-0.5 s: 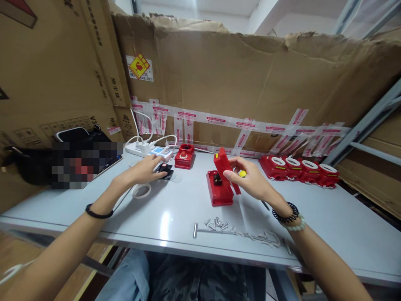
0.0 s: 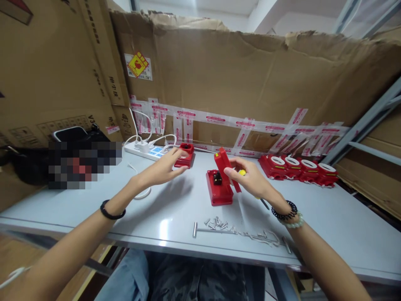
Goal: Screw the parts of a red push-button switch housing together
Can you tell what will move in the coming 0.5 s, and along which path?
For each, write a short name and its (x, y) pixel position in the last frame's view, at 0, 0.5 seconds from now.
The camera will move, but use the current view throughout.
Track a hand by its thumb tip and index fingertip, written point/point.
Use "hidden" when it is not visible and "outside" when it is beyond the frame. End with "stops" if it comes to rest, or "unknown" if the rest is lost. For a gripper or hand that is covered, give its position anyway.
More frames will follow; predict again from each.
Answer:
left hand: (188, 169)/(190, 159) (228, 169)/(224, 140)
right hand: (224, 168)/(222, 163) (237, 156)/(230, 174)

